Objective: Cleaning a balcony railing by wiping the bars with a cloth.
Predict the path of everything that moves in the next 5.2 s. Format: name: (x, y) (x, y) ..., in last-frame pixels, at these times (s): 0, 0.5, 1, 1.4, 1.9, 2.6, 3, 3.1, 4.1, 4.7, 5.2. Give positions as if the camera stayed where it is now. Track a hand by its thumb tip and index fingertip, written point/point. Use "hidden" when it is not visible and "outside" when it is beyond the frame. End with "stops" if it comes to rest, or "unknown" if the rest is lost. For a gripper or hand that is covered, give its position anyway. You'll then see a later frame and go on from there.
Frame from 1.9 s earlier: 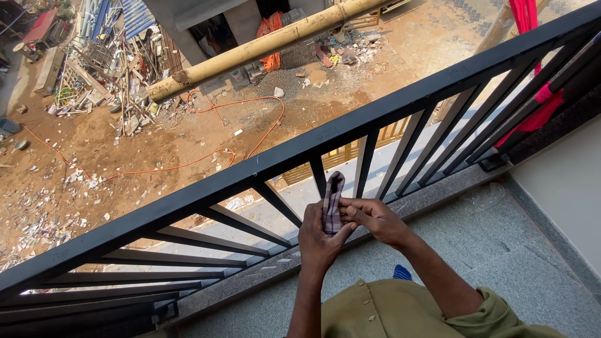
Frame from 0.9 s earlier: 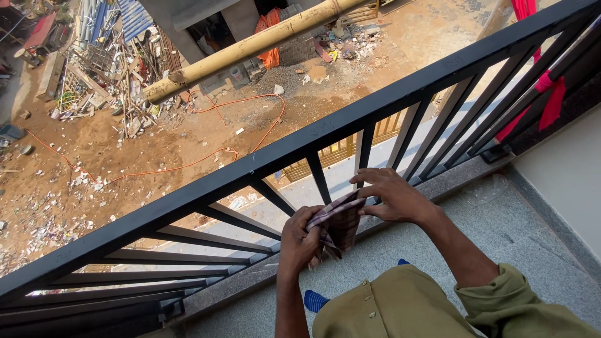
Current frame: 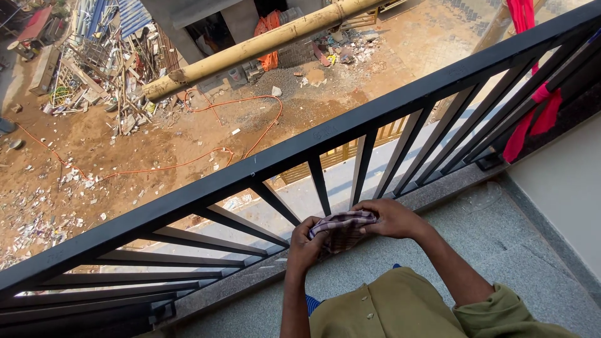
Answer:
purple checked cloth: (342, 229) (346, 235) (345, 228) (328, 195) (327, 190) (351, 240) (334, 215) (353, 239) (345, 213) (331, 216) (347, 225)
left hand: (326, 230)/(327, 229) (340, 250)/(331, 236) (327, 240)/(325, 230) (321, 221)/(320, 198) (314, 217)/(314, 194) (329, 227)/(333, 220) (324, 223)/(326, 213) (327, 223)/(331, 216) (330, 221)/(332, 215) (325, 240)/(325, 230) (334, 235)/(336, 229)
right hand: (362, 231)/(352, 206) (366, 232)/(359, 223) (361, 228)/(356, 224) (357, 203)/(353, 197) (355, 199)/(352, 191) (359, 221)/(354, 214) (359, 219)/(353, 210) (361, 229)/(356, 222) (364, 221)/(358, 213) (357, 224)/(351, 215) (364, 229)/(356, 202)

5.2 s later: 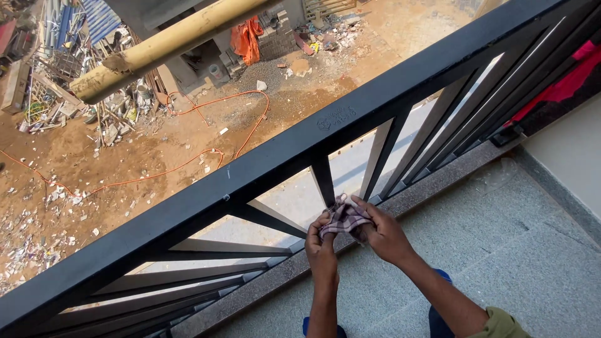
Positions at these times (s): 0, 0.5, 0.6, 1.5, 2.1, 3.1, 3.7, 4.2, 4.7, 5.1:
purple checked cloth: (346, 218) (336, 210) (334, 208) (339, 226) (346, 235) (345, 233) (343, 241) (342, 242) (349, 251) (333, 240)
left hand: (332, 229)/(334, 223) (327, 224)/(329, 216) (320, 220)/(326, 217) (330, 226)/(311, 214) (328, 221)/(327, 212) (327, 226)/(330, 218) (328, 242)/(331, 231) (326, 233)/(329, 225) (327, 241)/(329, 233) (322, 243)/(318, 239)
right hand: (364, 220)/(352, 193) (358, 224)/(355, 209) (359, 227)/(357, 225) (357, 220)/(357, 207) (355, 221)/(352, 212) (353, 229)/(348, 221) (356, 222)/(352, 226) (347, 226)/(346, 229) (352, 242)/(352, 239) (342, 225)/(340, 223)

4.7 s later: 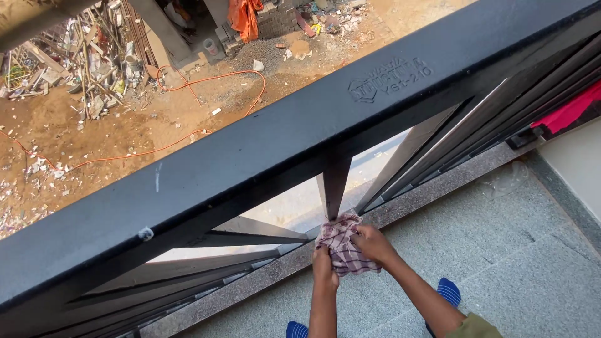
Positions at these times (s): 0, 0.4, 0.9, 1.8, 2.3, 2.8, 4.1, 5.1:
purple checked cloth: (346, 245) (331, 233) (334, 233) (330, 232) (325, 225) (331, 212) (371, 181) (329, 187)
left hand: (324, 234)/(326, 225) (319, 236)/(315, 232) (315, 233)/(310, 227) (322, 247)/(313, 235) (311, 219)/(311, 213) (316, 214)/(310, 204) (335, 162)/(343, 155) (289, 201)/(283, 175)
right hand: (350, 236)/(349, 233) (341, 218)/(339, 216) (339, 221)/(339, 220) (349, 227)/(343, 219) (340, 212)/(338, 212) (354, 204)/(348, 199) (381, 146)/(394, 156) (363, 196)/(357, 144)

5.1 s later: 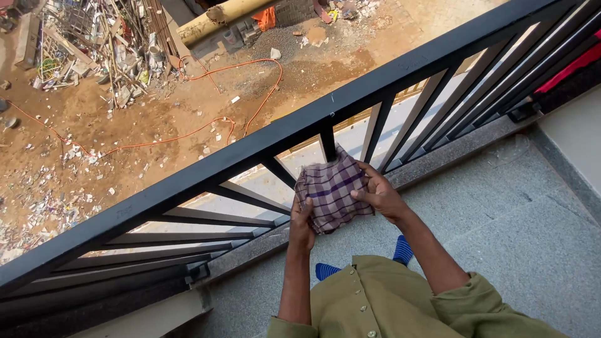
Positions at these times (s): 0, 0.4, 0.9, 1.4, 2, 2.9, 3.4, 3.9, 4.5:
purple checked cloth: (333, 191) (318, 197) (324, 211) (323, 206) (325, 212) (324, 223) (322, 204) (341, 224) (343, 168)
left hand: (311, 198)/(307, 182) (310, 201)/(302, 177) (310, 213)/(291, 189) (345, 234)/(320, 205) (301, 217)/(308, 223) (291, 226)/(279, 223) (291, 208)/(290, 198) (322, 204)/(316, 194) (308, 205)/(297, 186)
right hand: (351, 196)/(350, 166) (336, 209)/(352, 175) (336, 208)/(330, 203) (341, 209)/(328, 208) (343, 209)/(338, 201) (357, 212)/(360, 187) (344, 195)/(346, 168) (353, 193)/(347, 182) (377, 165)/(375, 151)

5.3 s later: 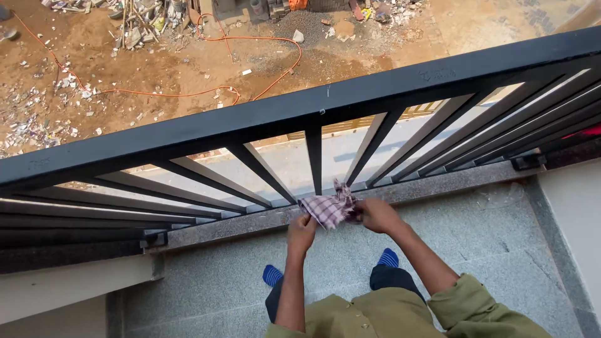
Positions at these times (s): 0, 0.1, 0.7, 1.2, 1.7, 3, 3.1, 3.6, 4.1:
purple checked cloth: (331, 207) (346, 254) (334, 235) (334, 222) (341, 242) (332, 168) (332, 185) (325, 186) (309, 169)
left hand: (316, 217)/(314, 224) (326, 220)/(327, 233) (312, 209)/(319, 205) (316, 213)/(324, 215) (318, 219)/(321, 220) (306, 198)/(302, 183) (316, 206)/(315, 205) (305, 200)/(301, 198) (285, 186)/(281, 184)
right hand: (362, 217)/(355, 212) (361, 224)/(356, 218) (367, 214)/(355, 205) (363, 216)/(352, 208) (359, 217)/(351, 208) (373, 182)/(364, 173) (369, 205)/(355, 196) (371, 205)/(365, 198) (355, 172)/(344, 166)

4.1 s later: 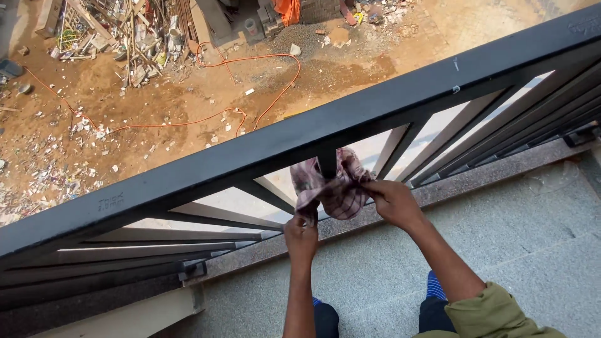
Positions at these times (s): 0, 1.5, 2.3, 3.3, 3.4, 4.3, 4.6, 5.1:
purple checked cloth: (332, 187) (357, 177) (369, 222) (367, 224) (357, 194) (356, 221) (361, 239) (361, 246)
left hand: (310, 206)/(304, 203) (323, 207)/(321, 207) (343, 212)/(344, 208) (341, 229)/(331, 214) (337, 239)/(327, 222) (333, 214)/(322, 202) (354, 238)/(345, 239) (347, 252)/(340, 255)
right hand: (381, 188)/(368, 182) (413, 180)/(402, 167) (403, 201)/(388, 188) (396, 215)/(383, 201) (415, 207)/(412, 195) (379, 201)/(371, 189) (381, 233)/(374, 229) (383, 246)/(374, 242)

